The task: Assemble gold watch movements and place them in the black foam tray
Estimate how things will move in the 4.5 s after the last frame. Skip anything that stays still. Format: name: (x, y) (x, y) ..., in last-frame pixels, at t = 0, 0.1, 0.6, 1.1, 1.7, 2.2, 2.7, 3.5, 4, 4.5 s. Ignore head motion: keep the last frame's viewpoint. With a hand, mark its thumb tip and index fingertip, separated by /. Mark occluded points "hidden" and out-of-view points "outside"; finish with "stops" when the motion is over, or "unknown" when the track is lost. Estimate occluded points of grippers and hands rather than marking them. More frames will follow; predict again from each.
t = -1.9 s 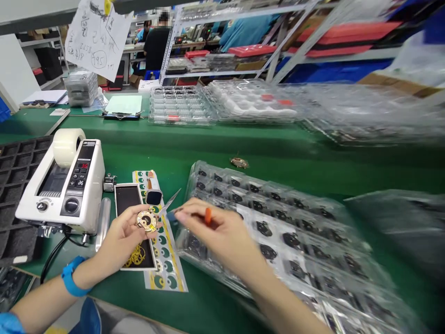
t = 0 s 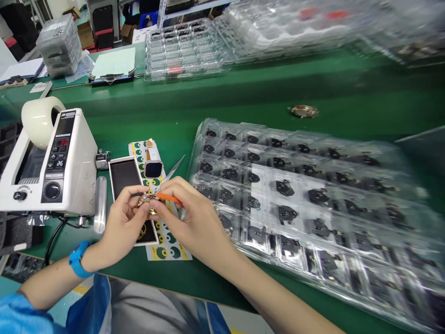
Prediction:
gold watch case: (148, 203) (148, 204) (147, 208) (148, 209) (149, 211) (149, 210) (149, 207) (144, 211) (148, 210) (151, 212)
orange plastic stick: (169, 198) (165, 203) (182, 227) (182, 228) (181, 233) (180, 232) (177, 233) (193, 230) (201, 225) (196, 218)
left hand: (157, 202)/(150, 193) (156, 205)/(157, 201) (161, 205)/(143, 204) (151, 211)/(153, 205) (150, 214)/(153, 205) (151, 214)/(155, 206) (156, 206)/(144, 207) (158, 214)/(150, 215) (136, 230)/(139, 209) (34, 226)/(41, 243)
right hand: (155, 198)/(157, 207) (159, 199)/(157, 208) (160, 207)/(150, 207) (159, 208)/(153, 209) (159, 212)/(152, 212) (158, 207)/(154, 211) (155, 211)/(153, 211) (158, 206)/(175, 232) (155, 221)/(161, 234) unknown

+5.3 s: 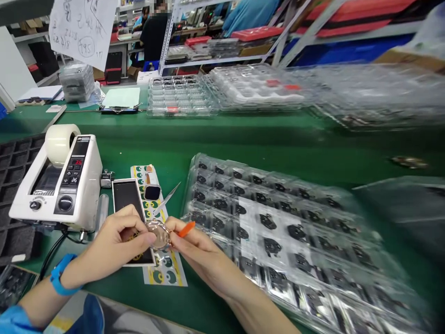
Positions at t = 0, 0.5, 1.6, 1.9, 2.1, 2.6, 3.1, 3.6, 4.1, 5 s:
orange plastic stick: (186, 229) (185, 230) (192, 235) (194, 234) (198, 234) (205, 226) (200, 223) stops
right hand: (170, 230)/(167, 246) (170, 231)/(166, 247) (170, 229)/(167, 235) (172, 229)/(169, 238) (173, 227)/(170, 235) (172, 228)/(180, 231) (167, 229)/(174, 231) stops

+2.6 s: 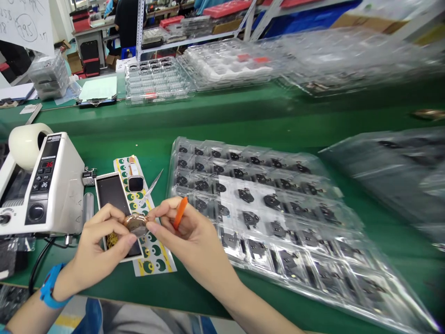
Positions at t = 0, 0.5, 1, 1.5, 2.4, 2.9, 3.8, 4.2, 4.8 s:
gold watch case: (136, 225) (126, 228) (120, 231) (118, 231) (118, 231) (122, 229) (119, 243) (120, 242) (116, 271)
orange plastic stick: (179, 214) (175, 211) (171, 214) (173, 214) (173, 214) (173, 221) (173, 219) (168, 221) (162, 226)
left hand: (133, 234)/(131, 247) (136, 229)/(127, 248) (135, 229)/(126, 248) (135, 230)/(127, 246) (135, 230)/(130, 245) (136, 232)/(131, 247) (148, 247)/(155, 227) (147, 251)/(146, 219) (149, 285)/(152, 227)
right hand: (149, 221)/(157, 223) (143, 223)/(153, 224) (143, 223)/(151, 222) (144, 224)/(152, 222) (142, 226)/(150, 222) (141, 227)/(148, 223) (142, 233)/(145, 221) (145, 223)/(141, 214) (144, 243)/(133, 213)

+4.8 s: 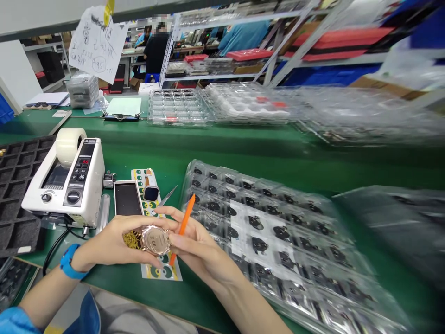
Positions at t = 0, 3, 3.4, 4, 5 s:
gold watch case: (156, 240) (255, 167) stops
gold watch case: hidden (67, 233) (153, 209) (150, 210) (151, 219)
orange plastic stick: (184, 225) hidden (336, 270) (189, 258) (225, 241)
left hand: (166, 273)/(174, 225) (63, 223)/(69, 205) (159, 212)/(158, 198) (146, 211)/(153, 199) (162, 221)/(159, 212)

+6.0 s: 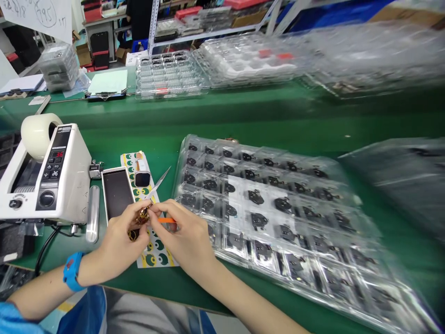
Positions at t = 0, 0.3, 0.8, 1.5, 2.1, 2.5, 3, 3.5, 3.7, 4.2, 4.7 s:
gold watch case: (143, 215) (136, 202) (119, 190) (138, 202) (145, 206) (142, 208) (140, 209) (137, 213) stops
orange plastic stick: (166, 220) (186, 224) (245, 170) (215, 180) (180, 202) (169, 209) (160, 204) (172, 241) (172, 226) (168, 226) (168, 225)
small black watch component: hidden hidden hidden (186, 178) (146, 207) (142, 208) (141, 207) hidden hidden hidden hidden
left hand: (143, 227)/(152, 203) (139, 216)/(140, 192) (131, 195)/(118, 178) (139, 210)/(143, 186) (145, 215)/(152, 188) (149, 215)/(149, 199) (145, 207)/(143, 201) (141, 213)/(132, 213) (150, 214)/(139, 209) (148, 216)/(147, 205) (144, 215)/(148, 206)
right hand: (154, 210)/(150, 217) (156, 220)/(161, 233) (231, 173)/(216, 170) (195, 175)/(189, 182) (153, 204)/(155, 213) (152, 206)/(151, 215) (147, 204)/(147, 207) (150, 220)/(144, 220) (147, 211)/(143, 212) stops

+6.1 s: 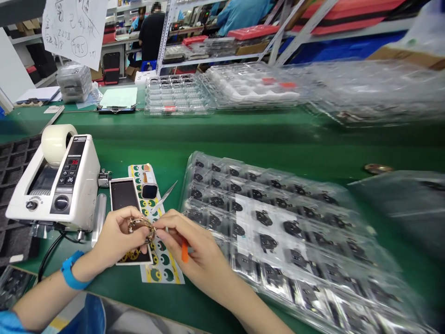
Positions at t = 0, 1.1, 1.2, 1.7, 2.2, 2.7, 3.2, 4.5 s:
gold watch case: (142, 228) (155, 219) (160, 217) (159, 218) (157, 228) (157, 231) (157, 227) (151, 155)
orange plastic stick: (185, 250) (183, 238) (191, 239) (185, 234) (185, 227) (182, 227) (182, 225) (163, 133)
left hand: (161, 232)/(144, 230) (124, 252)/(123, 235) (74, 253)/(88, 241) (59, 237)/(64, 250) (156, 230)/(146, 246) (154, 227)/(143, 242) (145, 226)/(139, 229) outside
right hand: (160, 228)/(153, 236) (152, 231)/(162, 245) (156, 234)/(165, 244) (159, 234)/(158, 242) (167, 232)/(168, 241) (167, 230)/(171, 243) (167, 228)/(171, 242) (161, 137)/(165, 143)

